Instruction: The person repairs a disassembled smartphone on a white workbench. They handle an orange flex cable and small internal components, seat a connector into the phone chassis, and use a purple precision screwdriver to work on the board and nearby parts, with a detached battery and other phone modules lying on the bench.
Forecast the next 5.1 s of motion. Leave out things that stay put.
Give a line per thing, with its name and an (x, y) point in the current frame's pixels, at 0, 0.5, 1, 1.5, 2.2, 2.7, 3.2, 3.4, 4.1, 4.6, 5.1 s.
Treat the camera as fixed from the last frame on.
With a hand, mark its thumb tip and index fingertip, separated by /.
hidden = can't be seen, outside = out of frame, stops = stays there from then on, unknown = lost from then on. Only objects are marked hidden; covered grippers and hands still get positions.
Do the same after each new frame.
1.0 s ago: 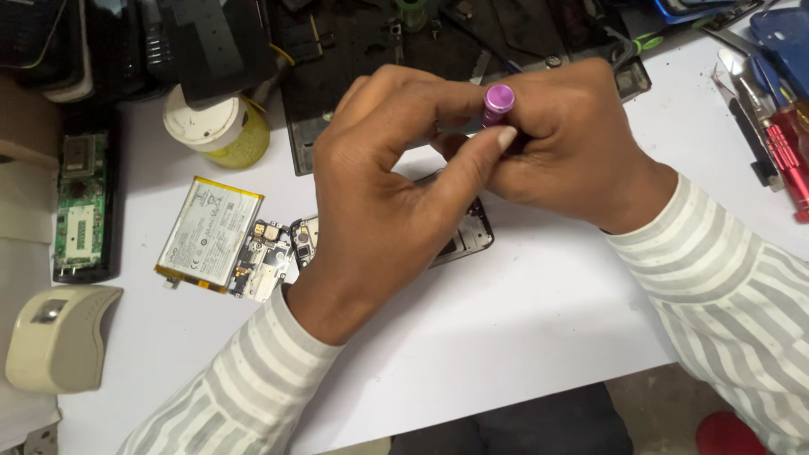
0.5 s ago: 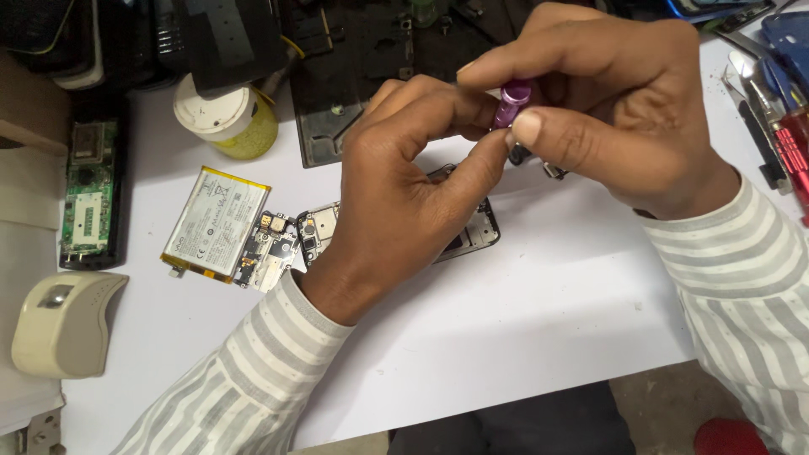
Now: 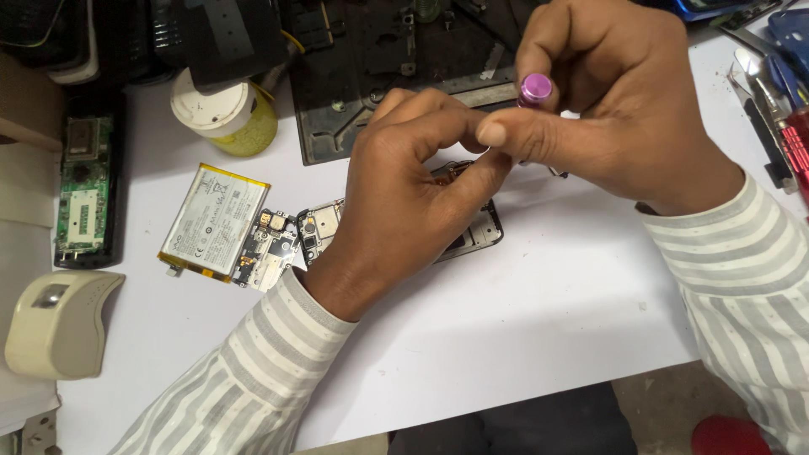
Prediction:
purple precision screwdriver: (531, 100) (505, 117) hidden hidden hidden hidden hidden hidden hidden hidden hidden
left hand: (503, 156)/(499, 138) (426, 130)/(428, 77) (443, 183)/(521, 69) (428, 192)/(508, 86) (426, 196)/(507, 100) (418, 193)/(499, 101) (423, 194)/(499, 106) (424, 190)/(501, 100) (422, 190)/(499, 100) (423, 190)/(507, 103) (423, 194)/(500, 105)
right hand: (487, 130)/(520, 94) (486, 135)/(519, 116) (467, 137)/(517, 115) (485, 135)/(522, 115) (482, 145)/(515, 123) (492, 148)/(492, 124) (484, 161)/(488, 124) (488, 154)/(480, 132) (493, 154)/(489, 133) (483, 153)/(515, 130) (481, 150)/(486, 136)

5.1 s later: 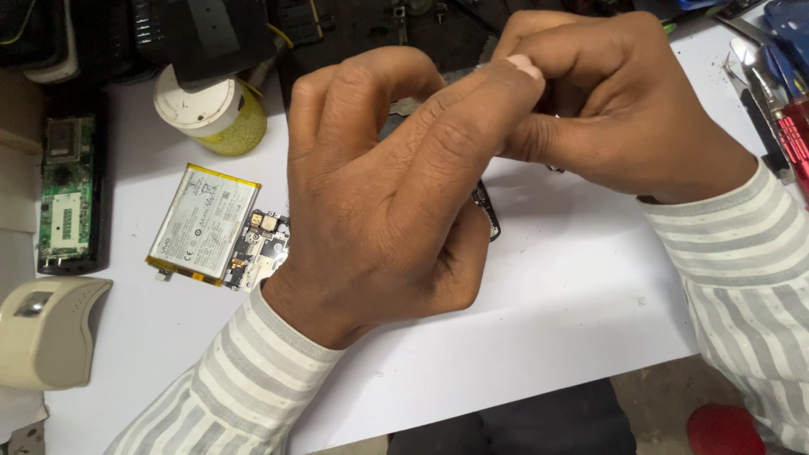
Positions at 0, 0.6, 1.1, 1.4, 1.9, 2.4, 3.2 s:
purple precision screwdriver: hidden hidden hidden hidden (485, 115) (505, 43) (426, 83)
left hand: (424, 188)/(506, 92) (432, 182)/(512, 89) (415, 182)/(499, 82) (422, 183)/(498, 90) (414, 172)/(470, 72) (255, 51)/(215, 16) (298, 32)/(267, 35)
right hand: (482, 141)/(487, 127) (476, 142)/(522, 118) (480, 164)/(470, 145) (476, 166)/(477, 154) (465, 161)/(457, 144) (501, 49)/(480, 36) (424, 108)/(406, 74)

